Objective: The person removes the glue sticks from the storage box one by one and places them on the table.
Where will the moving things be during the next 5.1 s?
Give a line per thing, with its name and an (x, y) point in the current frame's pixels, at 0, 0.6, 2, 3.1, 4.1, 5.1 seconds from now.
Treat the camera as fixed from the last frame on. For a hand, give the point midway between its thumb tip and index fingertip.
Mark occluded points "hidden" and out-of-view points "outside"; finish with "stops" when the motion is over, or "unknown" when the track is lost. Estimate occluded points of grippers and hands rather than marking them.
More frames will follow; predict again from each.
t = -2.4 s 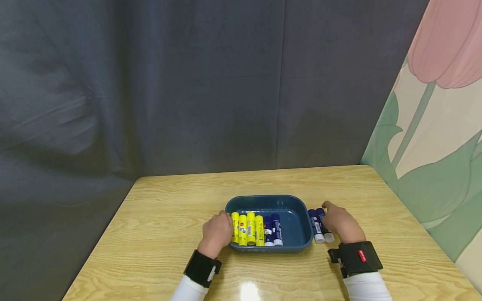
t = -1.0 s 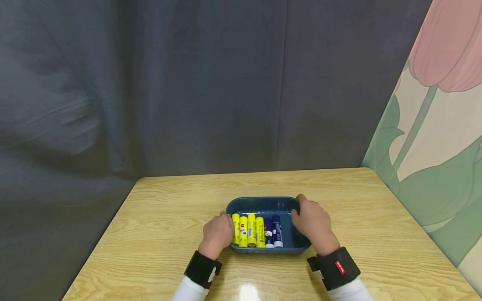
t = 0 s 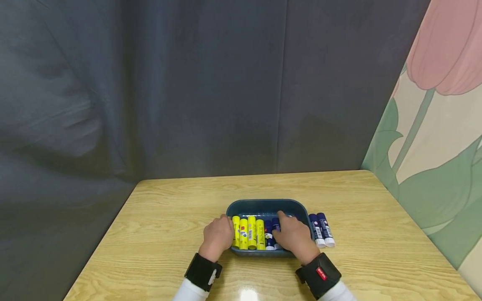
dark blue glue stick: (276, 229) (276, 229) (280, 231) (286, 231) (285, 230) (288, 227)
right hand: (281, 223) (280, 226) (284, 227) (291, 227) (291, 226) (290, 219)

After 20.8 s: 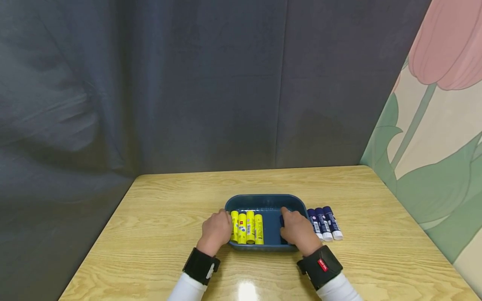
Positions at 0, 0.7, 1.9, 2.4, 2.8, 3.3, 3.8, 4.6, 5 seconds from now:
dark blue glue stick with cartoon label: (283, 227) (283, 228) (285, 227) (287, 227) (291, 225) (295, 224) (298, 222) (302, 220) (306, 220)
right hand: (287, 219) (286, 219) (286, 219) (287, 217) (289, 215) (293, 212) (297, 210) (302, 208) (305, 208)

